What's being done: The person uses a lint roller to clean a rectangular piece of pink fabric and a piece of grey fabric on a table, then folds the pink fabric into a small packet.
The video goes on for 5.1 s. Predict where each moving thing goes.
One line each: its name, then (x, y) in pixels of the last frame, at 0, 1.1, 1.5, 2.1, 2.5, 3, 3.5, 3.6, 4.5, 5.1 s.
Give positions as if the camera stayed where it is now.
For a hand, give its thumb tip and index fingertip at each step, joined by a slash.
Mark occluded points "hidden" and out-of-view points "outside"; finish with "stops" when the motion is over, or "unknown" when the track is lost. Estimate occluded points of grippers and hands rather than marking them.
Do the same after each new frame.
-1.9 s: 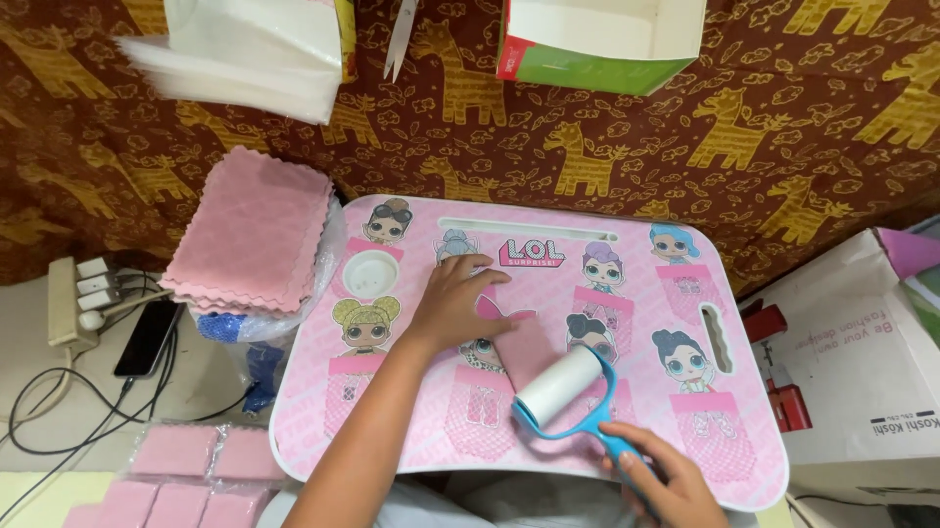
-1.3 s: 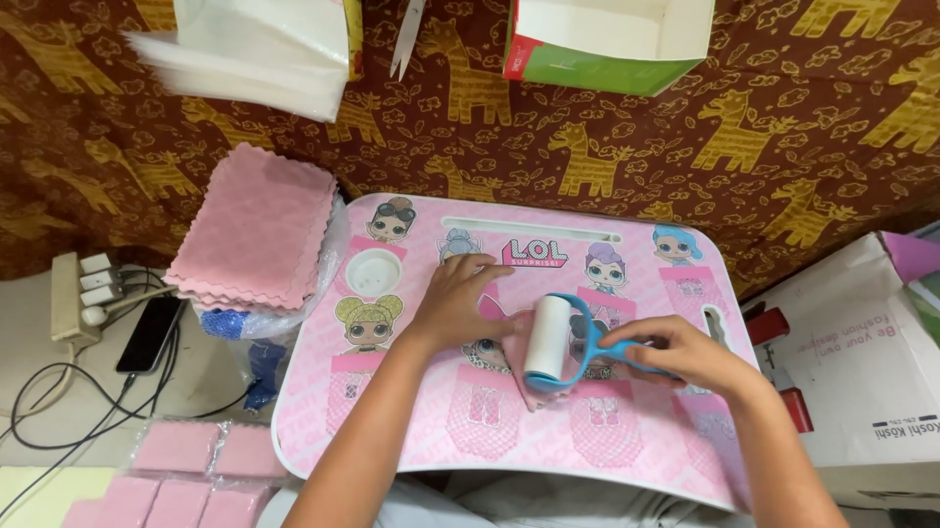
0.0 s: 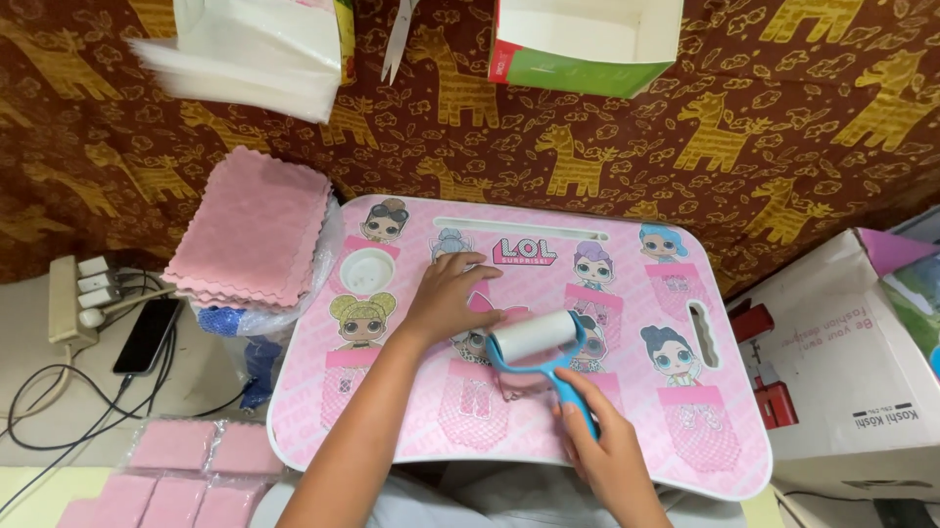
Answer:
blue lint roller: (543, 356) (648, 0) (610, 29) stops
clear plastic sleeve: hidden hidden hidden hidden hidden (272, 62) (254, 53) (254, 41) (535, 322) (487, 339)
left hand: (503, 316)/(499, 276) (505, 319)/(499, 279) (505, 318)/(497, 276) (441, 256)/(451, 248) (280, 90)/(296, 7) (214, 63)/(240, 88) (177, 9)/(210, 11) (192, 7)/(214, 7) (530, 360)/(521, 332) (452, 302)/(460, 301)
right hand: (566, 408)/(555, 376) (719, 47)/(678, 45) (554, 209)/(489, 193) (536, 297)/(533, 271) (534, 297)/(528, 273) (535, 296)/(529, 270) (533, 294)/(528, 269) (535, 294)/(529, 269) (559, 274)/(535, 295) (548, 295)/(534, 285)

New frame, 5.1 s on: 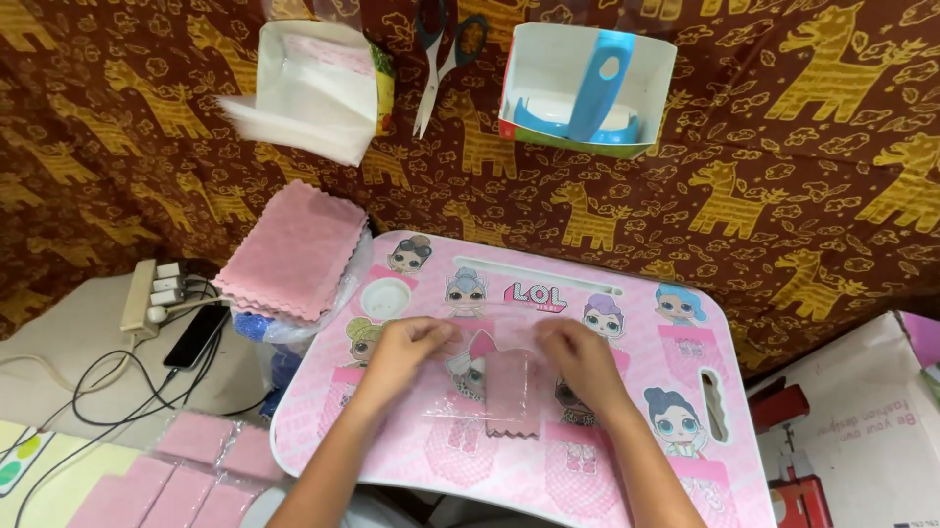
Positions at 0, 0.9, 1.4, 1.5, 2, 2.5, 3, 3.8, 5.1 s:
folded pink cloth: (513, 392) (582, 316) (589, 323) (590, 323) (577, 329) (560, 343) (555, 350) (535, 351) (515, 335)
clear plastic sleeve: (482, 370) (495, 374) (518, 395) (524, 397) (536, 397) (526, 395) (525, 391) (519, 383) (516, 334)
left hand: (452, 329)/(461, 330) (477, 329)/(481, 332) (514, 352)/(513, 346) (521, 355)/(520, 349) (532, 355)/(535, 348) (529, 340)/(533, 341) (521, 335)/(529, 340) (522, 329)/(527, 322) (496, 297)/(508, 292)
right hand: (546, 335)/(536, 324) (612, 305)/(619, 293) (619, 303)/(627, 292) (619, 304)/(628, 293) (599, 306)/(607, 295) (567, 321)/(571, 308) (562, 328)/(562, 316) (547, 333)/(549, 324) (551, 326)/(569, 287)

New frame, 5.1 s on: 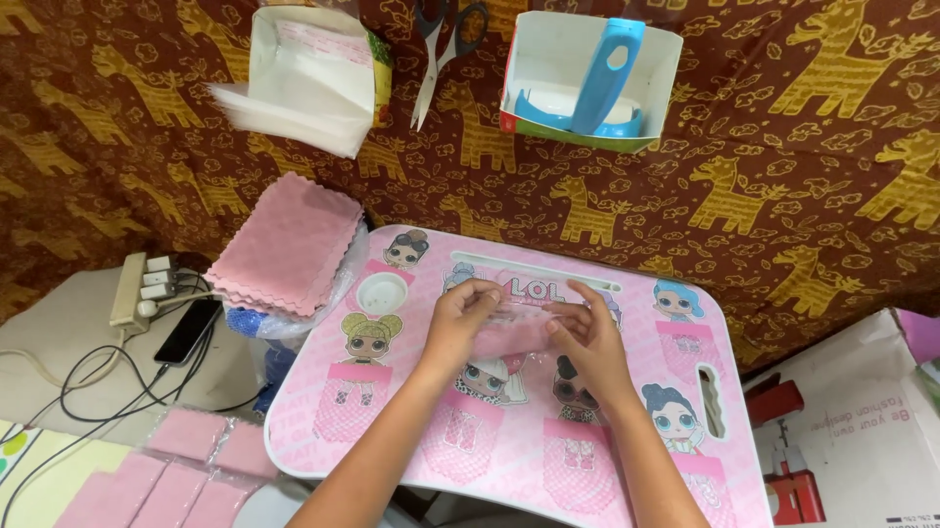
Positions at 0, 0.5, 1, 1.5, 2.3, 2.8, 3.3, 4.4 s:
folded pink cloth: (514, 331) (529, 340) (529, 345) (532, 340) (534, 335) (535, 325) stops
clear plastic sleeve: (514, 330) (529, 333) (529, 336) (532, 331) (534, 326) (535, 311) stops
left hand: (494, 293)/(506, 288) (513, 332)/(515, 307) (518, 331)/(520, 308) (515, 314)/(521, 296) (517, 313)/(527, 305) (508, 302)/(521, 295) (499, 305)/(518, 296) (495, 302)/(511, 293)
right hand: (549, 322)/(568, 283) (561, 316)/(568, 288) (552, 318)/(574, 286) (563, 308)/(591, 275) (564, 316)/(583, 284) (571, 315)/(561, 298) (581, 314)/(570, 297) (581, 320)/(577, 292)

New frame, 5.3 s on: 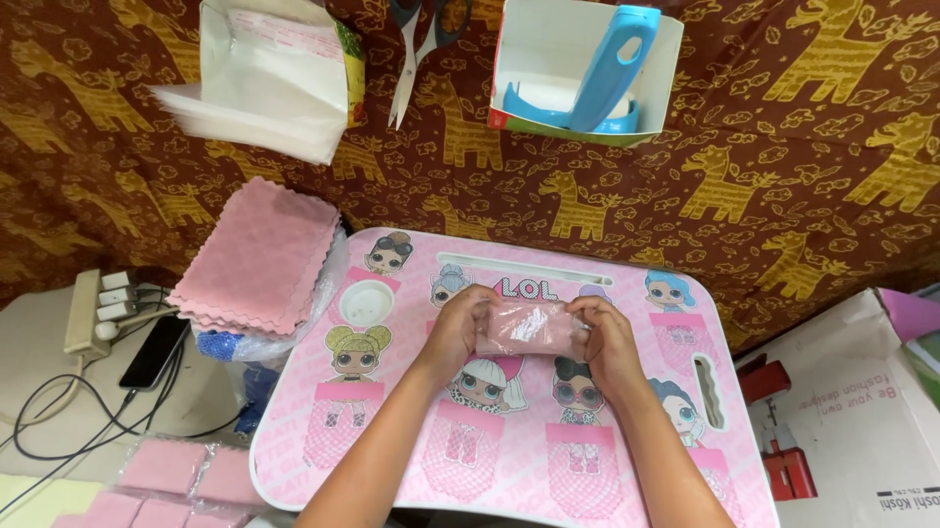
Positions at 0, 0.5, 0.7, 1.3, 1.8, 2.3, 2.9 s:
folded pink cloth: (530, 327) (524, 318) (525, 313) (535, 310) (524, 297) (532, 312) (537, 309)
clear plastic sleeve: (530, 326) (524, 315) (526, 310) (535, 309) (524, 295) (531, 311) (537, 309)
left hand: (484, 299)/(501, 303) (487, 316)/(486, 274) (495, 313)/(488, 265) (515, 315)/(526, 288) (509, 307)/(519, 330) (496, 303)/(502, 295) (502, 307)/(503, 295)
right hand: (584, 309)/(569, 307) (552, 324)/(556, 288) (555, 321)/(558, 289) (575, 305)/(562, 281) (533, 333)/(546, 285) (558, 329)/(569, 289) (566, 320)/(581, 280)

